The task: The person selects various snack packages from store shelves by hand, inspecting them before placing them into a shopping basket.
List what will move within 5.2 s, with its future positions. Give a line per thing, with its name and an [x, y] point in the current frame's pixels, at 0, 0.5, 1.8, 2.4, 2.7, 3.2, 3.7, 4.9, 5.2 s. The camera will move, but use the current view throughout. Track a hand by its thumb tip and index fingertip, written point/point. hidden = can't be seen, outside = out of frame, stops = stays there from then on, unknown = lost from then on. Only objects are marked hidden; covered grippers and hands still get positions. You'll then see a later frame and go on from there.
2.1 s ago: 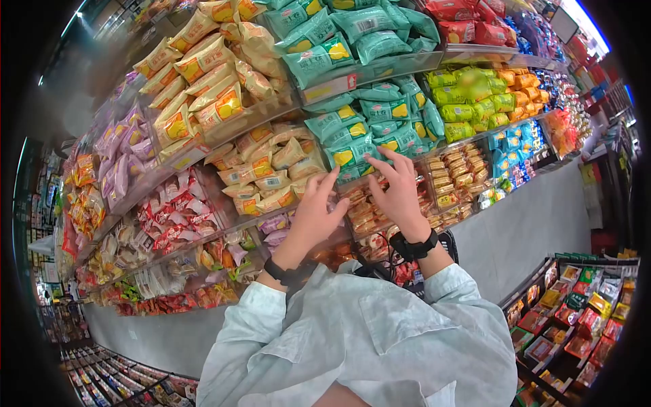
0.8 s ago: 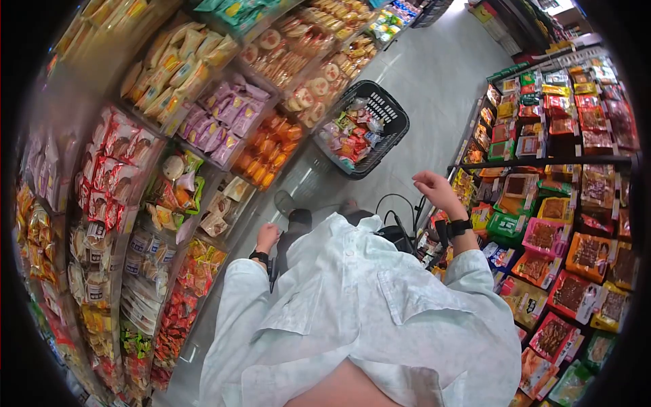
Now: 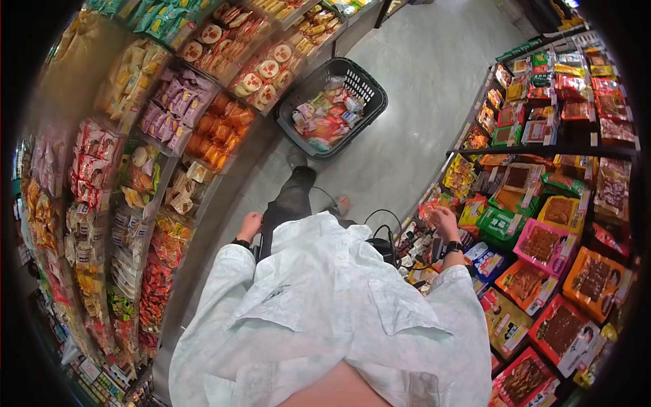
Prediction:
clear-wrapped cake with blue print: hidden hidden hidden hidden hidden hidden [314, 115] [320, 104] [321, 101]
left hand: [261, 214]/[263, 217] [278, 167]/[279, 171] [313, 170]/[299, 165] [317, 165]/[303, 161] stops
right hand: [435, 209]/[434, 206] [432, 71]/[430, 71] [292, 117]/[307, 106] [295, 123]/[304, 114] [303, 133]/[307, 124] [304, 132]/[305, 116] [316, 118]/[316, 104] [315, 119]/[321, 106] [316, 103]/[327, 96]

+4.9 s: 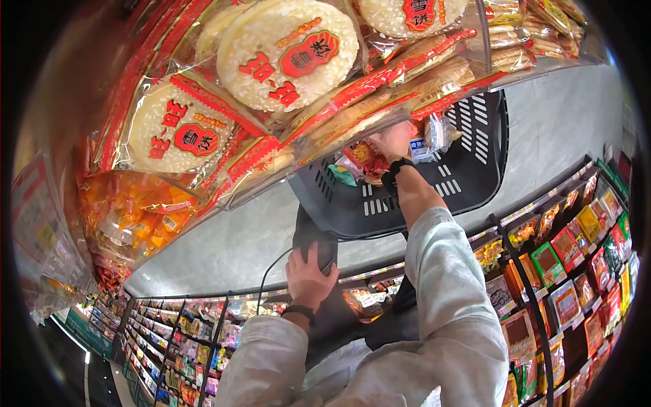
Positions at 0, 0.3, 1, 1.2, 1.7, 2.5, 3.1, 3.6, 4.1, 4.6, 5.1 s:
clear-wrapped cake with blue print: [392, 127] [399, 125] outside outside outside outside [134, 400] [111, 399] [92, 390] [102, 396] [113, 390]
green and black snack packet: hidden hidden hidden hidden hidden hidden [163, 325] [133, 332] [108, 307] [128, 313] [159, 327]
purple snack packet: hidden hidden hidden hidden outside outside [109, 385] [83, 375] hidden hidden [92, 377]
left hand: [332, 265]/[314, 243] [331, 265]/[313, 242] [142, 385]/[161, 358] unknown
right hand: [364, 129]/[389, 108] [386, 129]/[414, 117] outside unknown

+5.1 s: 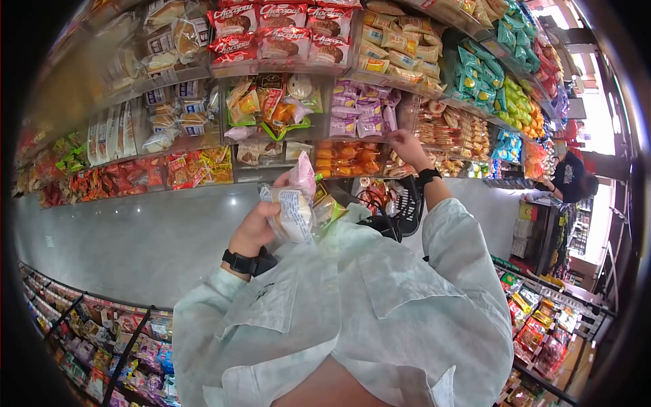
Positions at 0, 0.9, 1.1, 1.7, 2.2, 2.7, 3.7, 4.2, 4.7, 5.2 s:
clear-wrapped cake with blue print: [292, 214] [350, 192] [365, 190] [344, 188] [310, 209] [309, 189] [340, 165] [290, 187] [281, 218] [275, 314]
green and black snack packet: [327, 207] [375, 176] [387, 175] [373, 178] [339, 208] [339, 182] [362, 153] [317, 176] [304, 196] [285, 291]
purple snack packet: [390, 120] [391, 120] [388, 120] [368, 126] stops
purple snack packet: [302, 176] [353, 152] [366, 151] [350, 147] [336, 163] [395, 123] [386, 115] stops
left hand: [275, 206]/[297, 173] [341, 186]/[333, 154] [359, 183]/[347, 151] [336, 183]/[334, 149] [302, 199]/[322, 176] [302, 179]/[321, 158] [335, 156]/[335, 135] [272, 179]/[289, 161] [267, 212]/[279, 181] [263, 321]/[255, 282]
right hand: [391, 142]/[391, 135] [384, 131]/[388, 126] [381, 129]/[386, 121] [392, 134]/[383, 120] [338, 180]/[335, 156] [390, 129]/[392, 128] [383, 116]/[392, 108] [355, 146]/[353, 140] [309, 214]/[311, 198] [296, 302]/[298, 286]

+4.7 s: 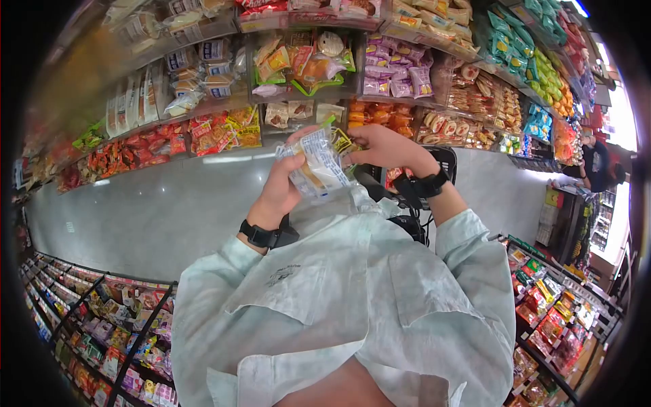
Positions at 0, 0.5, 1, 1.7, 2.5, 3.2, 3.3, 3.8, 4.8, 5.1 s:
clear-wrapped cake with blue print: [315, 166] [300, 270] [281, 304] [208, 318] [165, 297] [167, 86] [173, 96] [174, 97] [177, 90] [177, 90]
green and black snack packet: [341, 143] [323, 262] [296, 304] [182, 321] [168, 324] [126, 192] [121, 183] [110, 167] [123, 191] [175, 209]
left hand: [301, 157]/[314, 128] [291, 285]/[284, 240] [261, 318]/[267, 292] [190, 326]/[189, 307] [166, 322]/[164, 308] [127, 196]/[132, 185] [124, 188]/[130, 178] [113, 173]/[121, 162] [138, 197]/[138, 178] [190, 213]/[186, 188]
right hand: [346, 163]/[348, 149] [328, 264]/[332, 246] [309, 297]/[306, 290] [212, 333]/[200, 306] [164, 308]/[154, 287] [174, 91]/[161, 78] [180, 92]/[166, 83] [178, 97]/[183, 82] [139, 199]/[144, 185] [197, 219]/[201, 205]

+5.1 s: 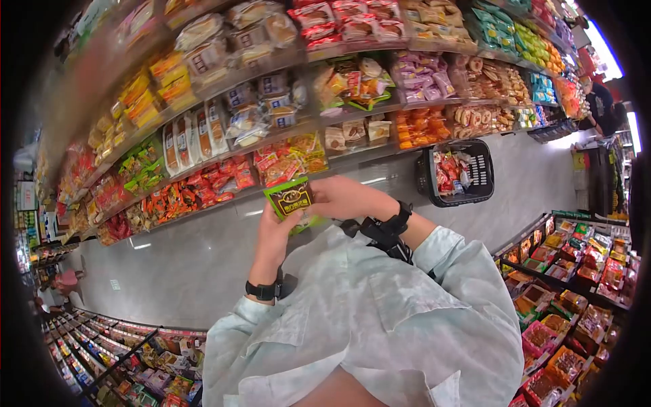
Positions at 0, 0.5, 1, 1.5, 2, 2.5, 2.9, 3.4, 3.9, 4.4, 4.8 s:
green and black snack packet: [291, 201] [367, 157] [412, 106] [405, 95] [401, 80] hidden hidden hidden [392, 63] stops
purple snack packet: hidden [378, 84] [378, 84] [378, 84] [378, 84] [378, 84] [378, 84] [378, 84] [378, 84] [369, 76] [363, 78]
cream and yellow snack packet: [335, 84] [335, 84] [335, 84] [335, 84] [335, 84] [335, 84] [331, 86] [326, 89] [340, 85] [317, 100] [308, 120]
cream and yellow snack packet: [323, 77] [323, 77] [323, 77] [323, 77] [323, 77] [323, 77] [324, 87] [326, 103] [341, 101] [323, 116] [315, 134]
small red snack packet: [353, 82] [353, 82] [353, 82] [353, 82] [353, 82] [353, 82] [356, 84] [361, 87] [353, 81] [329, 97] [319, 113]
orange snack packet: hidden hidden [367, 88] [367, 88] [367, 88] [367, 88] [359, 86] [349, 84] [367, 89] [345, 94] [336, 110]
left hand: [300, 210]/[290, 191] [345, 183]/[341, 172] [347, 126]/[351, 125] [347, 115]/[348, 115] [374, 118]/[370, 117] [351, 97]/[332, 71] [338, 99]/[326, 68] [331, 93]/[323, 88] [333, 85]/[344, 85] [315, 102]/[320, 100] [303, 124]/[310, 120]
right hand: [312, 211]/[311, 201] [373, 168]/[367, 159] [415, 109]/[417, 113] [405, 89]/[406, 89] [405, 89]/[398, 87] [380, 91]/[374, 69] [363, 97]/[353, 78] [372, 88]/[364, 77] [372, 97]/[364, 80] [373, 86]/[367, 62] [371, 90]/[363, 63]

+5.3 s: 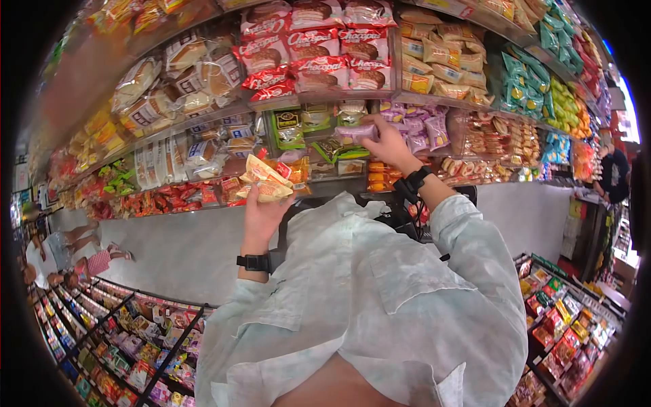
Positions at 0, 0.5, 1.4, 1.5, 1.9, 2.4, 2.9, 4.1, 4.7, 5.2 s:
purple snack packet: [355, 133] [442, 149] [452, 130] stops
cream and yellow snack packet: [267, 172] [287, 159] [284, 165] [283, 165] [298, 156] [317, 163] [346, 154] [441, 76] [433, 81] [433, 81]
cream and yellow snack packet: [264, 190] [281, 176] [278, 183] [278, 182] [296, 181] [312, 193] [321, 195] [313, 194] [333, 185] [376, 119]
small red snack packet: [281, 169] [301, 161] [297, 163] [296, 163] [318, 160] [330, 176] [331, 180] [325, 173] [362, 177] [338, 163]
orange snack packet: [298, 171] [317, 167] [313, 168] [312, 169] [330, 171] [340, 180] [351, 189] [340, 181] [336, 143] [361, 160]
left hand: [253, 183]/[270, 171] [271, 167]/[289, 160] [266, 173]/[284, 164] [266, 173]/[284, 164] [287, 172]/[300, 158] [315, 192]/[319, 170] [326, 193]/[330, 166] [317, 191]/[317, 162] [343, 190]/[339, 150] [339, 180]/[333, 147]
right hand: [361, 139]/[365, 121] [441, 147]/[446, 145] [443, 140]/[447, 137] [441, 139]/[445, 136] [418, 132]/[417, 122] [340, 188]/[334, 158] [354, 170]/[356, 152] [431, 80]/[429, 70] [359, 201]/[346, 164] [392, 133]/[380, 105]

